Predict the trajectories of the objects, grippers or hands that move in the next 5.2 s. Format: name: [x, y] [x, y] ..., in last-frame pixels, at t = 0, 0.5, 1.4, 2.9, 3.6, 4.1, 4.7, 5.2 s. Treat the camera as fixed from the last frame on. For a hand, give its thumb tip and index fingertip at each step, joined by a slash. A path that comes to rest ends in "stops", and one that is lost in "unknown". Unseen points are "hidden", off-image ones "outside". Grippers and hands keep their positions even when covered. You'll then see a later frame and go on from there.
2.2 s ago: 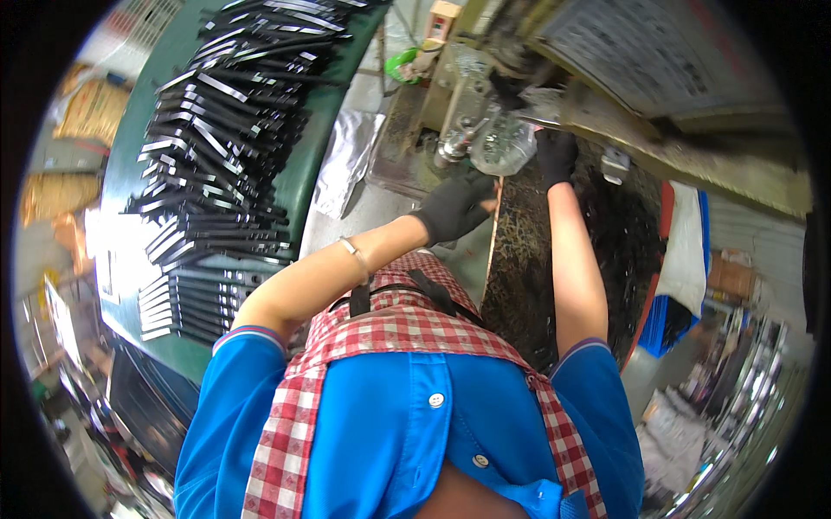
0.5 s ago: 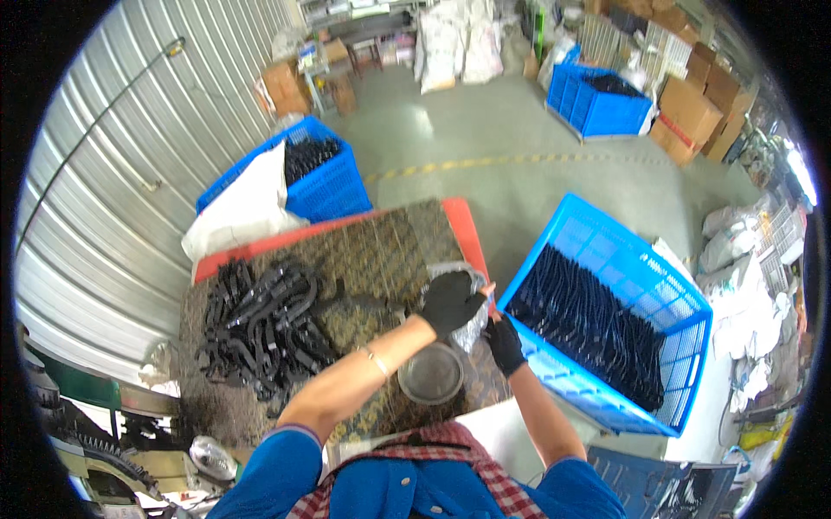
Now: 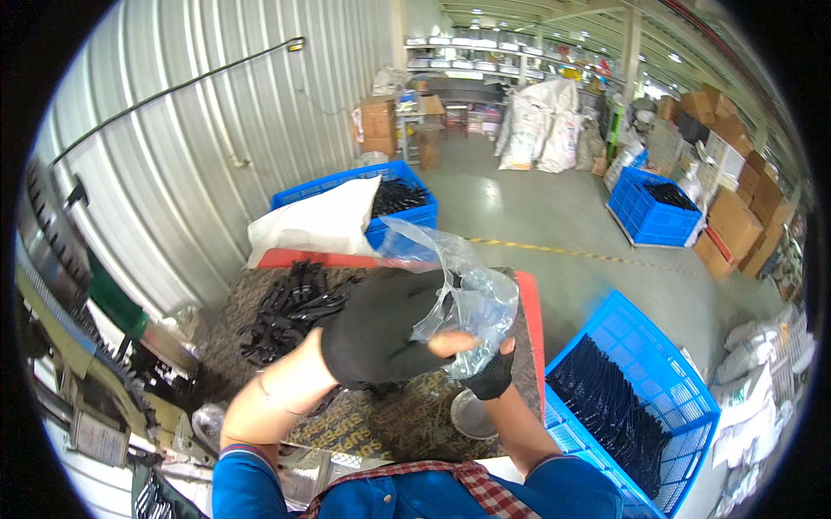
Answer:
clear plastic bag of rivets: [473, 315] [273, 99] hidden [78, 110] [371, 306] [497, 322] [504, 317] [498, 334]
left hand: [469, 345]/[464, 298] [212, 451]/[202, 441] [253, 479]/[256, 478] [243, 469]/[223, 442] [358, 274]/[318, 246] [486, 294]/[480, 289] [486, 304]/[484, 296] [300, 360]/[299, 309]
right hand: [524, 334]/[455, 298] [343, 90]/[290, 81] unknown

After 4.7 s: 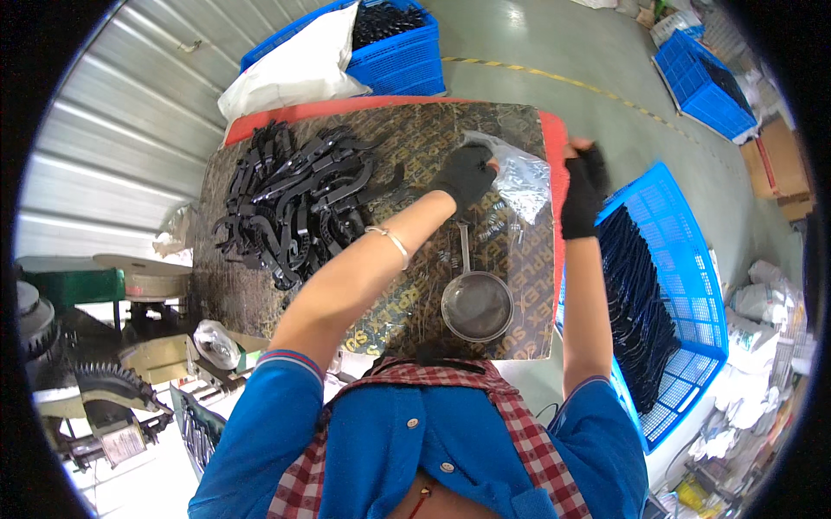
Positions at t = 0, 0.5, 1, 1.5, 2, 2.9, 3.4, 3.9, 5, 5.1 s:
clear plastic bag of rivets: [522, 180] [512, 201] [512, 201] [512, 201] [512, 201] [512, 201] hidden hidden hidden hidden
left hand: [496, 164]/[494, 151] [141, 457]/[101, 423] outside outside outside [196, 515]/[174, 501] outside/[165, 516] [295, 511]/[297, 512] [233, 451]/[237, 455] [231, 446]/[235, 452]

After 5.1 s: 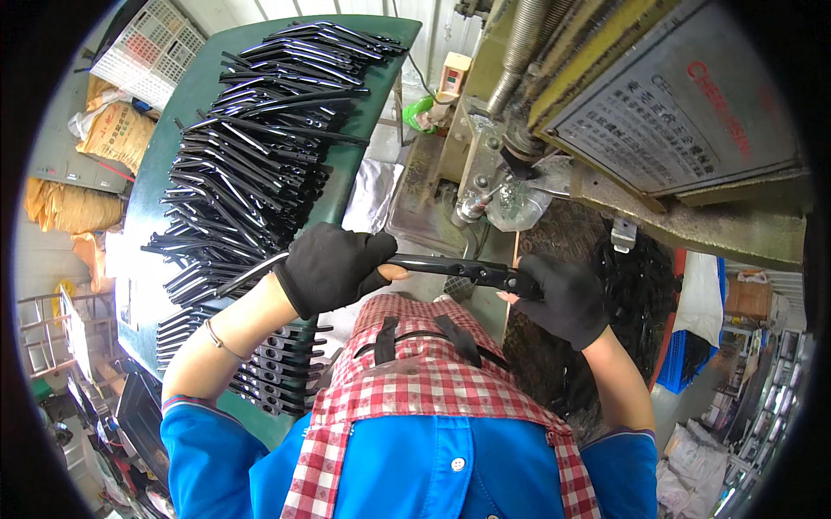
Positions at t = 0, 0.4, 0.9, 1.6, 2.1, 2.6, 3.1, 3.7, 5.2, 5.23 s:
bent black metal tube: [387, 261] [388, 243] [386, 236] [395, 155] [383, 150] [382, 149] [379, 224] [311, 276] [385, 183] [387, 175]
curved black bracket: [522, 282] [537, 271] [519, 256] [538, 203] [524, 207] [528, 205] [513, 266] [450, 337] [530, 237] [536, 230]
left hand: [400, 277]/[371, 258] [404, 263]/[378, 246] [409, 255]/[380, 236] [432, 177]/[411, 163] [444, 180]/[428, 165] [443, 177]/[430, 163] [408, 239]/[404, 224] [343, 288]/[330, 283] [421, 208]/[414, 194] [430, 199]/[421, 184]
right hand: [512, 297]/[523, 268] [530, 282]/[546, 259] [509, 275]/[525, 241] [518, 221]/[534, 206] [512, 221]/[532, 203] [526, 225]/[542, 205] [517, 287]/[523, 252] [513, 192]/[518, 190] [524, 255]/[538, 225] [530, 243]/[544, 213]

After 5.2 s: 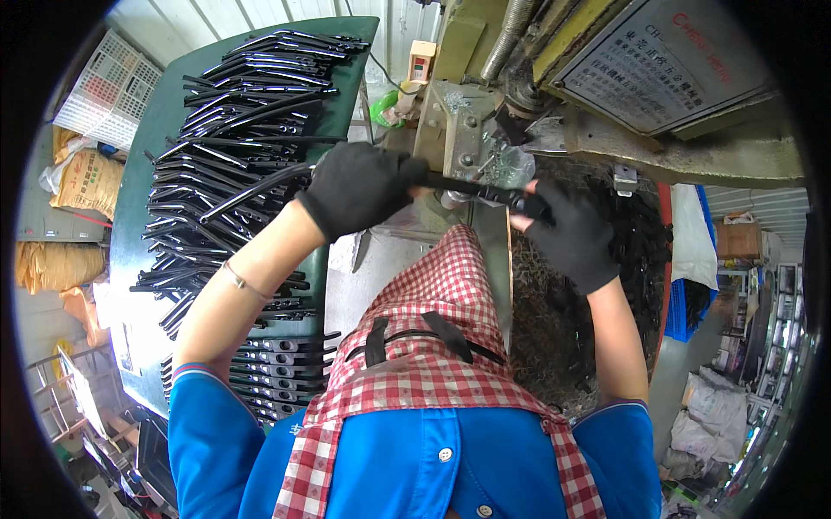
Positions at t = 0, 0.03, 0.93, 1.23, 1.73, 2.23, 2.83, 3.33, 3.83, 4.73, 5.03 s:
bent black metal tube: [374, 173] [375, 165] [369, 155] [366, 151] [251, 288] [234, 405] hidden hidden hidden hidden hidden
curved black bracket: [527, 204] [532, 196] [521, 178] [518, 176] [367, 263] [313, 419] hidden hidden hidden hidden hidden
bent black metal tube: hidden hidden hidden hidden hidden hidden [245, 319] [241, 319] [240, 318] [306, 260] [380, 236]
curved black bracket: hidden hidden hidden hidden hidden hidden hidden hidden hidden [595, 223] [565, 218]
left hand: [415, 192]/[405, 179] [423, 182]/[411, 169] [420, 174]/[420, 157] [420, 170]/[419, 155] [278, 283]/[276, 275] [240, 400]/[240, 394] [244, 327]/[239, 311] [242, 328]/[238, 315] [238, 325]/[234, 315] [308, 274]/[301, 255] [396, 249]/[366, 245]
right hand: [523, 223]/[531, 191] [527, 210]/[536, 179] [507, 220]/[509, 208] [496, 209]/[498, 198] [494, 175]/[502, 172] [499, 167]/[503, 167] [497, 145]/[494, 146] [498, 153]/[495, 150] [492, 151]/[491, 147] [583, 229]/[590, 225] [591, 205]/[579, 198]

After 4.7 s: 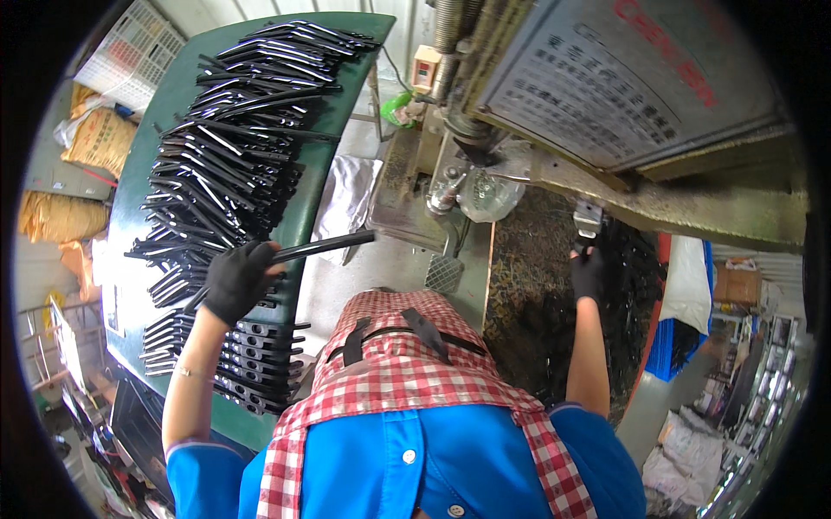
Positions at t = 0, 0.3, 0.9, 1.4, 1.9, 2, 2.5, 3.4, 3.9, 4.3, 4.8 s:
bent black metal tube: [279, 256] [346, 241] [324, 233] [344, 232] [345, 170] [345, 168] [350, 159] [300, 184] [202, 364] hidden hidden
curved black bracket: [583, 247] [540, 241] [501, 234] [498, 215] [495, 182] [495, 187] [502, 194] [473, 187] [269, 388] hidden hidden
left hand: [280, 269]/[275, 251] [359, 256]/[334, 248] [341, 245]/[311, 235] [361, 242]/[335, 238] [365, 184]/[340, 176] [365, 180]/[341, 171] [393, 178]/[393, 164] [370, 197]/[390, 178] [211, 358]/[214, 352] [221, 305]/[219, 288] [198, 263]/[204, 247]
right hand: [570, 251]/[578, 248] [570, 231]/[558, 222] [524, 215]/[509, 216] [513, 195]/[510, 204] [521, 179]/[516, 185] [521, 181]/[509, 186] [496, 209]/[490, 208] [493, 182]/[495, 176] [506, 161]/[507, 155] [506, 192]/[508, 188] [589, 263]/[595, 266]

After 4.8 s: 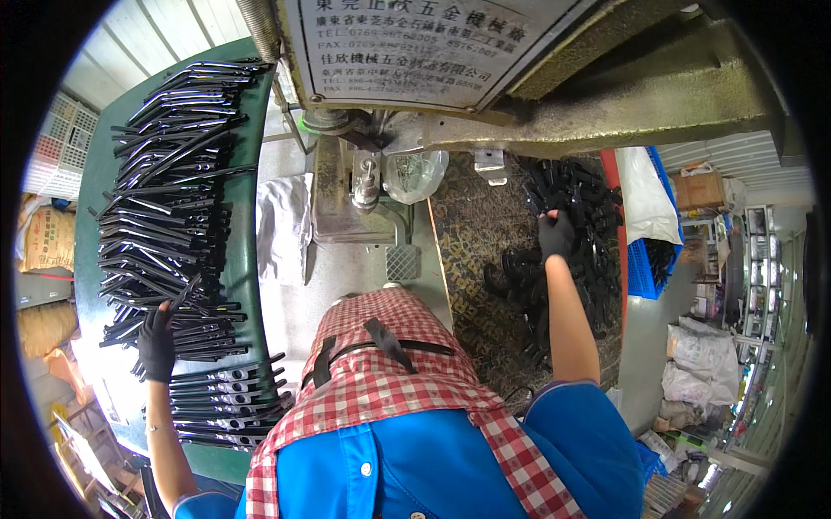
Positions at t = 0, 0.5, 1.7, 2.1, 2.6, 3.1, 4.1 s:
bent black metal tube: [169, 309] [233, 284] [285, 226] [280, 191] [280, 173] [229, 170] [265, 188]
curved black bracket: [545, 208] [526, 233] [441, 184] [415, 161] [423, 158] [427, 161] [427, 174]
left hand: [165, 322]/[166, 305] [239, 293]/[238, 273] [307, 233]/[286, 230] [304, 198]/[290, 192] [315, 178]/[301, 171] [241, 178]/[224, 170] [295, 194]/[290, 180]
right hand: [541, 214]/[549, 215] [531, 224]/[533, 217] [430, 187]/[435, 170] [429, 163]/[424, 144] [437, 152]/[421, 156] [432, 153]/[422, 153] [415, 181]/[425, 170]

